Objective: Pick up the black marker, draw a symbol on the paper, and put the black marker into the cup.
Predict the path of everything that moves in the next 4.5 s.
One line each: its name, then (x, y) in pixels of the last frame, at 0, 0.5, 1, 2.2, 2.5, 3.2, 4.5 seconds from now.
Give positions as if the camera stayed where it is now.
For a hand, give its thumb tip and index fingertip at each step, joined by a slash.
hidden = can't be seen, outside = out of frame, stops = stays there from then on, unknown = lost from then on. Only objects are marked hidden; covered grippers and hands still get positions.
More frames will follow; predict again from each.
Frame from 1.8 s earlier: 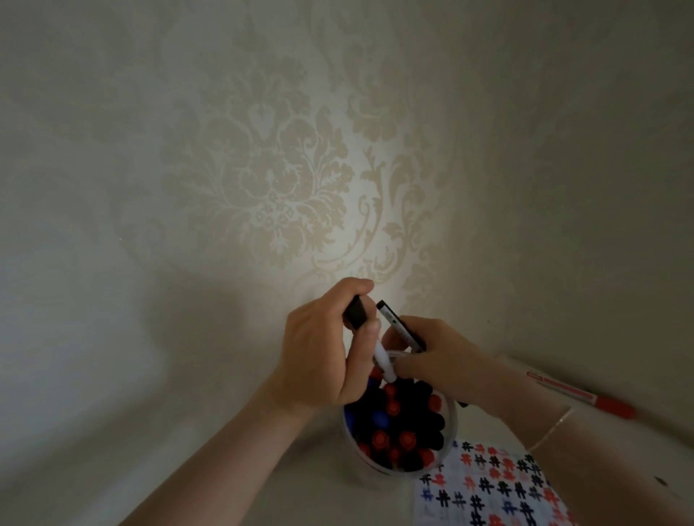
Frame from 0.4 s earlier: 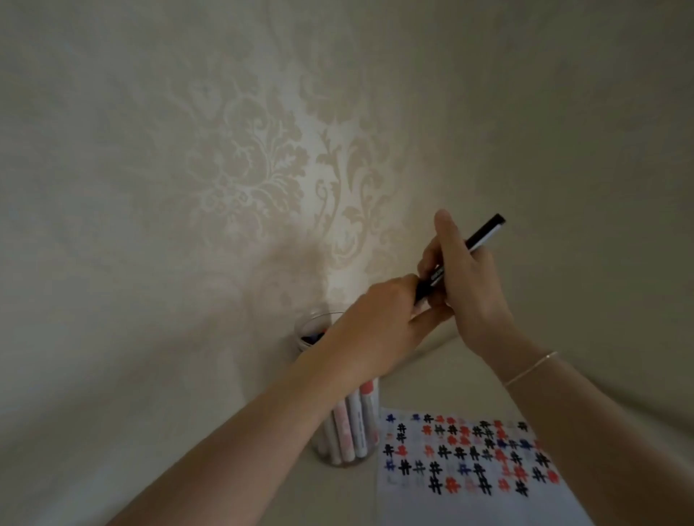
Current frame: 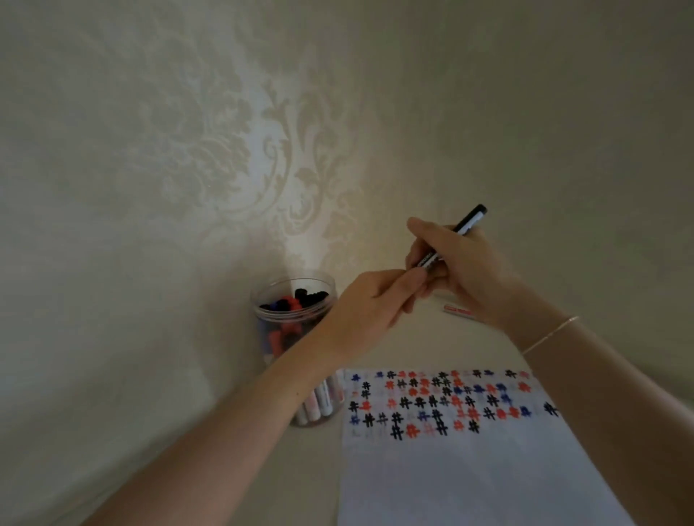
slim black marker: (447, 241) (536, 340) (535, 380) (531, 385) (531, 383) (520, 385) (484, 387)
black marker cap: (404, 316) (428, 381) (412, 383) (412, 383) (412, 383) (433, 390) (443, 392)
left hand: (426, 263)/(416, 308) (437, 379)/(434, 357) (494, 459)/(479, 386) (493, 461)/(478, 384) (490, 460)/(478, 385) (430, 392)/(435, 384) (456, 390)/(466, 388)
right hand: (407, 222)/(410, 261) (479, 342)/(495, 346) (496, 386)/(517, 395) (495, 391)/(514, 400) (499, 392)/(515, 398) (496, 363)/(510, 383) (519, 349)/(516, 379)

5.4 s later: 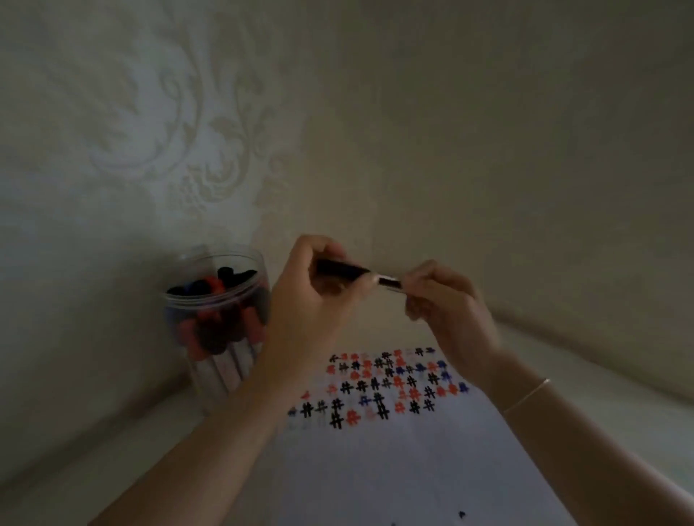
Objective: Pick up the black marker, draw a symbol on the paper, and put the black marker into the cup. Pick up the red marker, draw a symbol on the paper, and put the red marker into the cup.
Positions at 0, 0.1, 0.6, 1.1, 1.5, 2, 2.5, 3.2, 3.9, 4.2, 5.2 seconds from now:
slim black marker: (374, 279) (330, 211) (199, 215) (203, 240) (182, 236) (170, 245) (183, 253) (182, 245) (215, 269) (240, 261) hidden
black marker cap: (340, 270) (293, 175) (176, 157) (195, 204) (170, 187) (147, 202) (173, 200) (163, 202) hidden hidden hidden
left hand: (375, 277)/(353, 257) (327, 187)/(299, 158) (197, 169)/(197, 142) (213, 216)/(217, 182) (191, 187)/(200, 165) (162, 187)/(184, 166) (186, 194)/(205, 179) (179, 185)/(196, 174) (243, 244)/(218, 246) (239, 248)/(247, 242) (275, 209)/(283, 207)
right hand: (400, 287)/(405, 293) (351, 240)/(347, 243) (246, 271)/(231, 239) (253, 289)/(226, 248) (265, 291)/(245, 269) (243, 306)/(225, 317) (249, 300)/(233, 302) (255, 299)/(225, 303) (255, 262)/(236, 262) (262, 256)/(247, 251) (363, 234)/(344, 228)

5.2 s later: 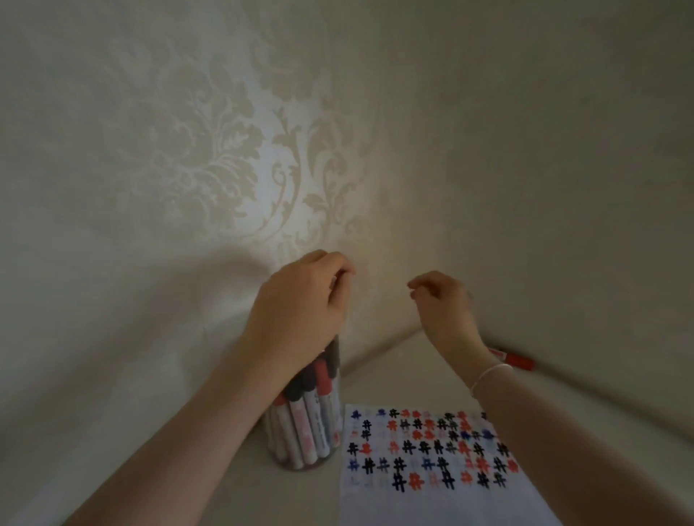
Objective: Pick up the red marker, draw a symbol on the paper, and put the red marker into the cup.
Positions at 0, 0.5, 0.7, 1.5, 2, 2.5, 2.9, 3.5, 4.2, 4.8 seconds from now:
red and white marker: (502, 356) (468, 344) (463, 316) (535, 352) (572, 415) (558, 430) (554, 427) (557, 431) (594, 435) (549, 428)
red marker cap: (519, 361) (458, 347) (434, 342) (442, 394) (429, 400) (418, 406) (418, 406) (418, 406) (418, 406) (440, 418)
left hand: (349, 269)/(356, 266) (443, 331)/(449, 311) (459, 342)/(435, 319) (461, 384)/(463, 373) (482, 433)/(473, 386) (520, 525)/(491, 425) (519, 523)/(490, 423) (520, 523)/(491, 422) (523, 498)/(498, 418) (465, 436)/(449, 407)
right hand: (424, 289)/(406, 283) (484, 350)/(473, 339) (440, 321)/(448, 314) (492, 337)/(498, 350) (511, 409)/(525, 411) (519, 432)/(529, 444) (520, 433)/(541, 451) (517, 434)/(537, 451) (529, 408)/(553, 434) (536, 403)/(537, 421)

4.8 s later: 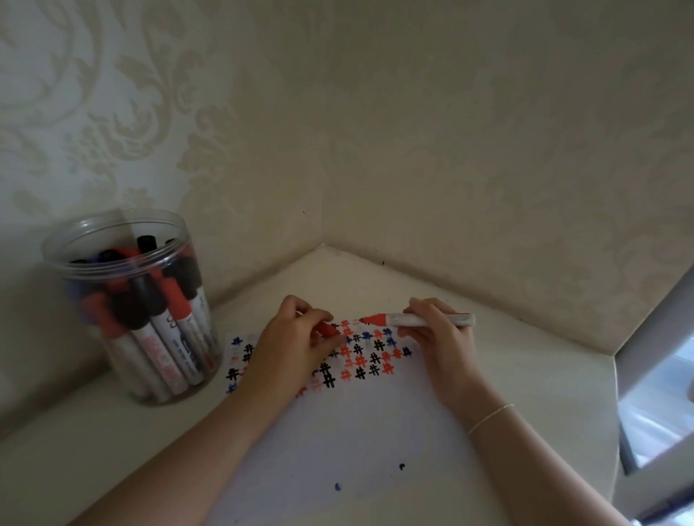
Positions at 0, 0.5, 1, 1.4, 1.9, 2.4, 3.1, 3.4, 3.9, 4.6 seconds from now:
red and white marker: (418, 320) (414, 330) (391, 336) (379, 337) (367, 329) (235, 132) (177, 224) (133, 227) (127, 206) (157, 206)
red marker cap: (325, 330) (344, 348) (347, 345) (340, 344) (328, 332) (228, 70) (182, 201) (157, 207) (148, 176) (184, 173)
left hand: (349, 341)/(336, 319) (377, 358)/(343, 347) (377, 343)/(378, 339) (362, 336)/(363, 352) (356, 325)/(353, 324) (160, 111)/(131, 76) (179, 313)/(134, 262) (173, 321)/(119, 280) (157, 308)/(94, 289) (140, 311)/(143, 267)
right hand: (409, 302)/(408, 316) (404, 316)/(412, 333) (412, 292)/(410, 321) (387, 308)/(406, 338) (379, 309)/(396, 337) (213, 131)/(228, 111) (150, 228)/(168, 218) (108, 236)/(118, 215) (120, 227)/(112, 206) (144, 227)/(155, 203)

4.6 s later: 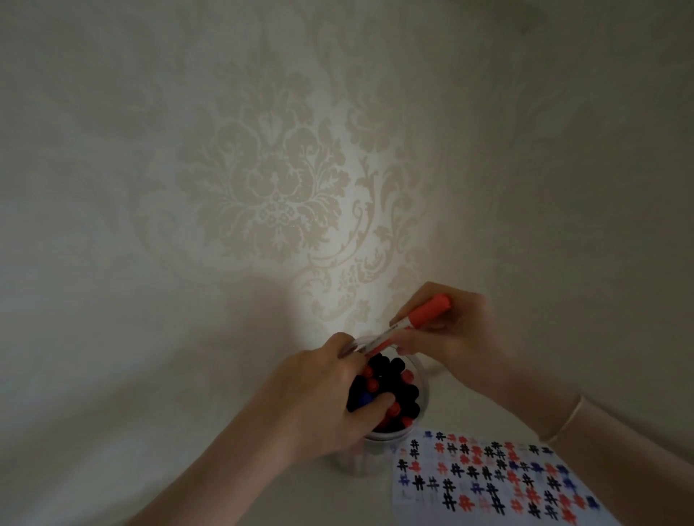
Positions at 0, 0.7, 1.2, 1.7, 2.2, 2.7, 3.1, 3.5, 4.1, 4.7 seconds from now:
red and white marker: (403, 325) (390, 332) (387, 330) (425, 362) (429, 383) (426, 379) (476, 367) (438, 378) (396, 366) (386, 361)
red marker cap: (429, 310) (402, 317) (401, 317) (448, 354) (453, 387) (447, 374) (508, 356) (469, 378) (412, 363) (386, 361)
clear plastic cup of markers: (378, 405) (378, 405) (384, 408) (405, 424) (405, 431) (405, 437) (404, 440) (403, 429) (395, 419) (385, 401)
left hand: (395, 395)/(377, 360) (398, 388)/(391, 378) (366, 391)/(387, 371) (391, 416)/(400, 378) (375, 379)/(398, 340) (381, 371)/(403, 365) (381, 378)/(411, 374) (401, 387)/(409, 371) (390, 391)/(398, 376) (389, 373)/(386, 373)
right hand: (393, 337)/(403, 323) (385, 344)/(384, 335) (380, 340)/(397, 337) (419, 366)/(431, 369) (419, 385)/(443, 400) (418, 378)/(441, 395) (464, 383)/(489, 383) (434, 384)/(448, 391) (382, 373)/(397, 355) (385, 339)/(391, 349)

